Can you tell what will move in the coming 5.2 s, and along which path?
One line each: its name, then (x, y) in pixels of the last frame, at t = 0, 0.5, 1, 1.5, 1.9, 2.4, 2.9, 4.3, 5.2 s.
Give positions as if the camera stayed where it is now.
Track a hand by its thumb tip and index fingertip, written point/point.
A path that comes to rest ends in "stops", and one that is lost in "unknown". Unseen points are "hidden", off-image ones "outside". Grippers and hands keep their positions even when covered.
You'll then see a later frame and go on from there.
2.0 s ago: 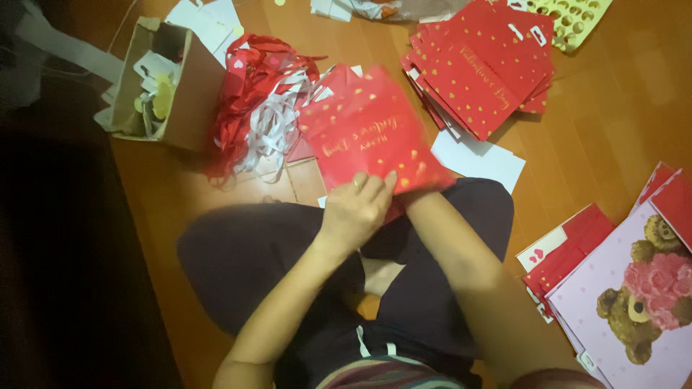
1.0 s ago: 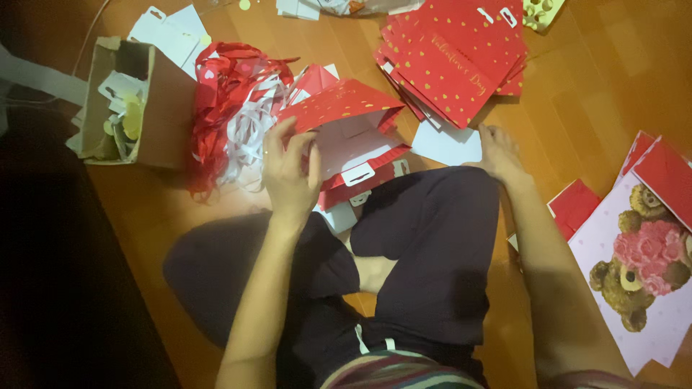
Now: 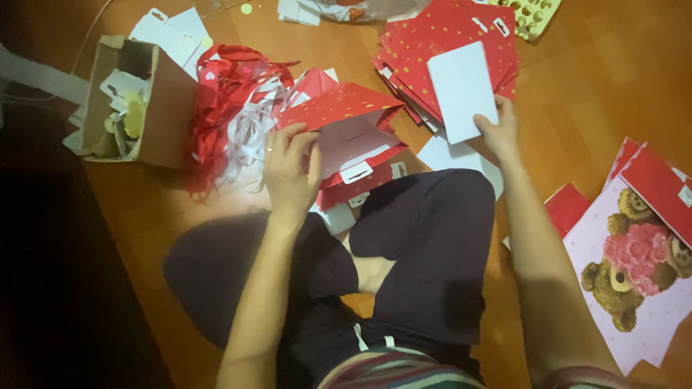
red Valentine's gift bag with gold hearts: (344, 132) (341, 130) (337, 132) (325, 133) (324, 127) (313, 117) (312, 136) (335, 141) (339, 119)
white rectangular card insert: (463, 92) (446, 91) (469, 75) (317, 128) (295, 142) (319, 150) (305, 153) hidden hidden
left hand: (314, 145)/(313, 136) (313, 144)/(313, 134) (313, 143)/(308, 132) (313, 153)/(285, 109) (297, 175)/(283, 110) (293, 178)/(284, 114) (277, 174)/(263, 108) (292, 171)/(293, 111) (275, 122)/(236, 95)
right hand: (473, 111)/(489, 91) (431, 129)/(483, 85) (445, 118)/(508, 81) (343, 154)/(351, 94) (346, 143)/(329, 102) (341, 137)/(315, 101) (315, 128)/(318, 120) (345, 148)/(347, 132) (387, 141)/(433, 83)

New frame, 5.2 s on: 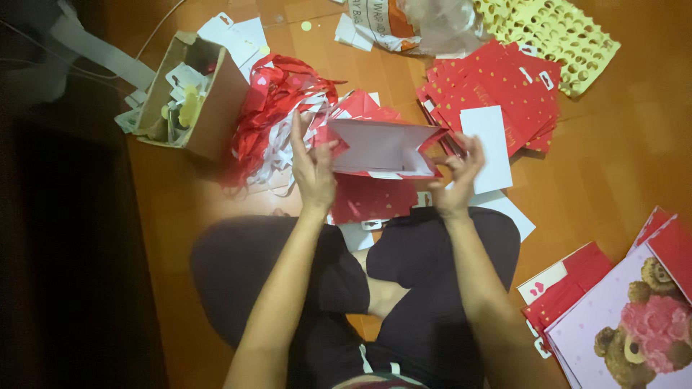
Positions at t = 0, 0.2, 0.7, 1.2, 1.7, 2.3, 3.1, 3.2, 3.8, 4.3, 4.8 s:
red Valentine's gift bag with gold hearts: (384, 149) (382, 144) (381, 126) (377, 120) (382, 114) (370, 116) (383, 101) (453, 80) (510, 92) stops
red Valentine's gift bag with gold hearts: (371, 194) (371, 194) (371, 194) (371, 194) (371, 194) (371, 194) (371, 194) (371, 194) (371, 194) (371, 162) (369, 150)
left hand: (327, 144)/(294, 112) (334, 148)/(300, 108) (363, 144)/(337, 110) (348, 133)/(332, 129) (349, 123)/(337, 115) (337, 126)/(322, 113) (336, 125)/(318, 113) (355, 136)/(341, 120) (372, 209)/(385, 174) (375, 208)/(373, 191) (376, 183)/(381, 171)
right hand: (425, 177)/(479, 130) (402, 163)/(455, 114) (389, 149)/(399, 128) (398, 141)/(404, 133) (407, 132)/(417, 115) (395, 136)/(392, 130) (423, 132)/(422, 141) (469, 121)/(462, 134) (513, 126)/(537, 122) (440, 143)/(446, 129) (372, 190)/(372, 179)

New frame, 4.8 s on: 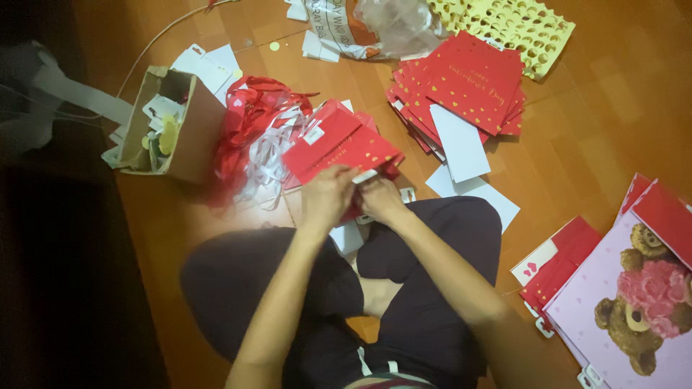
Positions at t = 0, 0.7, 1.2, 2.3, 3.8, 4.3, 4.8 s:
red Valentine's gift bag with gold hearts: (341, 151) (294, 171) (275, 172) (296, 182) (285, 168) (282, 161) (306, 156)
white rectangular card insert: (460, 143) (460, 143) (460, 143) (443, 137) (347, 174) (356, 190) hidden
left hand: (352, 183)/(356, 171) (339, 206)/(351, 187) (313, 188)/(316, 180) (314, 180)/(311, 162) (305, 199)/(307, 150) stops
right hand: (354, 191)/(352, 181) (350, 198)/(351, 187) (380, 204)/(369, 190) (438, 174)/(481, 133) (364, 170)/(356, 143) (334, 162)/(331, 136) (349, 160)/(354, 147)

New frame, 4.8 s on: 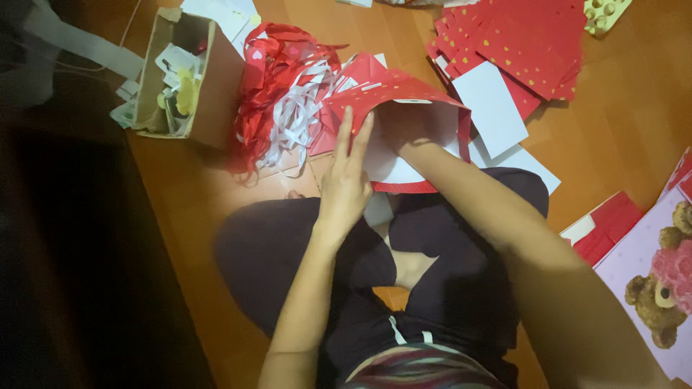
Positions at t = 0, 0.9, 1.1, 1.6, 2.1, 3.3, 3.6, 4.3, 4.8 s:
red Valentine's gift bag with gold hearts: (400, 130) (399, 109) (406, 85) (391, 100) (374, 91) (530, 32) stops
red Valentine's gift bag with gold hearts: hidden (409, 133) (409, 133) (409, 133) (409, 133) (409, 133) (414, 108) (411, 90) (385, 103)
left hand: (353, 175)/(369, 115) (361, 132)/(335, 85) (388, 127)/(332, 58) (369, 125)/(345, 69) (359, 117)/(338, 99) (383, 171)/(395, 133) (385, 178)/(394, 158) (396, 130)/(398, 112) (423, 155)/(427, 136)
right hand: (385, 124)/(390, 110) (440, 125)/(432, 98) (501, 83)/(517, 34) (416, 111)/(425, 72) (403, 113)/(412, 102) (562, 68)/(588, 56) (522, 71)/(543, 49) (393, 154)/(395, 150) (399, 146)/(399, 139)

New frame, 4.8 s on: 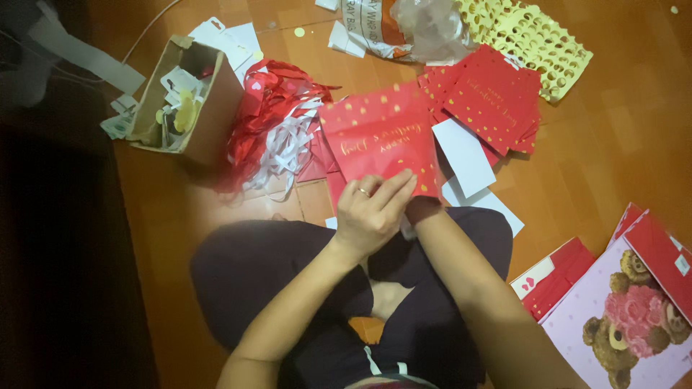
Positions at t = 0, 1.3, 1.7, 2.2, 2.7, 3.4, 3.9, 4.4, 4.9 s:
red Valentine's gift bag with gold hearts: (381, 146) (420, 174) (414, 164) (402, 171) (379, 171) (362, 208) (312, 194) (329, 191) (336, 195)
white rectangular card insert: (464, 157) (457, 147) (455, 149) (450, 147) (429, 133) (357, 185) (358, 190) hidden hidden
left hand: (406, 193)/(411, 176) (368, 174)/(363, 145) (364, 178)/(353, 134) (362, 177)/(357, 141) (358, 177)/(352, 136) (335, 211)/(339, 161) (326, 204)/(323, 156) (331, 209)/(335, 161) (331, 207)/(336, 161)
right hand: (381, 184)/(382, 178) (444, 172)/(486, 136) (441, 174)/(466, 162) (437, 177)/(464, 157) (406, 167)/(435, 118) (384, 185)/(381, 170) (366, 166)/(355, 147) (365, 180)/(368, 151) (353, 186)/(350, 161)

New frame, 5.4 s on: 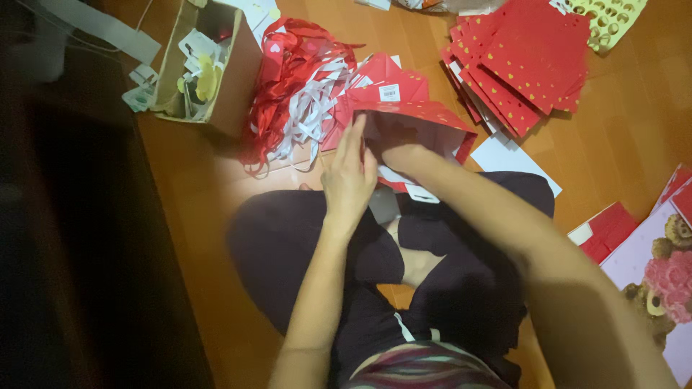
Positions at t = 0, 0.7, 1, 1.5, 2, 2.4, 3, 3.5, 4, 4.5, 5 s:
red Valentine's gift bag with gold hearts: (411, 146) (425, 134) (426, 121) (406, 132) (396, 110) (394, 115) (394, 118) (389, 113) (398, 110) (421, 126) (420, 120)
left hand: (366, 154)/(360, 115) (369, 138)/(334, 105) (392, 140)/(356, 93) (386, 149)/(366, 117) (418, 148)/(417, 107) (435, 150)/(413, 114) (431, 153)/(410, 118) (429, 149)/(432, 120) (418, 139)/(421, 135) (437, 156)/(441, 151) (437, 161)/(453, 150)
right hand: (367, 151)/(368, 126) (456, 183)/(516, 98) (437, 148)/(466, 85) (421, 152)/(423, 125) (426, 144)/(443, 110) (434, 130)/(434, 123) (433, 127)/(432, 127) (430, 144)/(428, 139) (441, 121)/(434, 111) (454, 128)/(444, 110) (460, 109)/(467, 107)

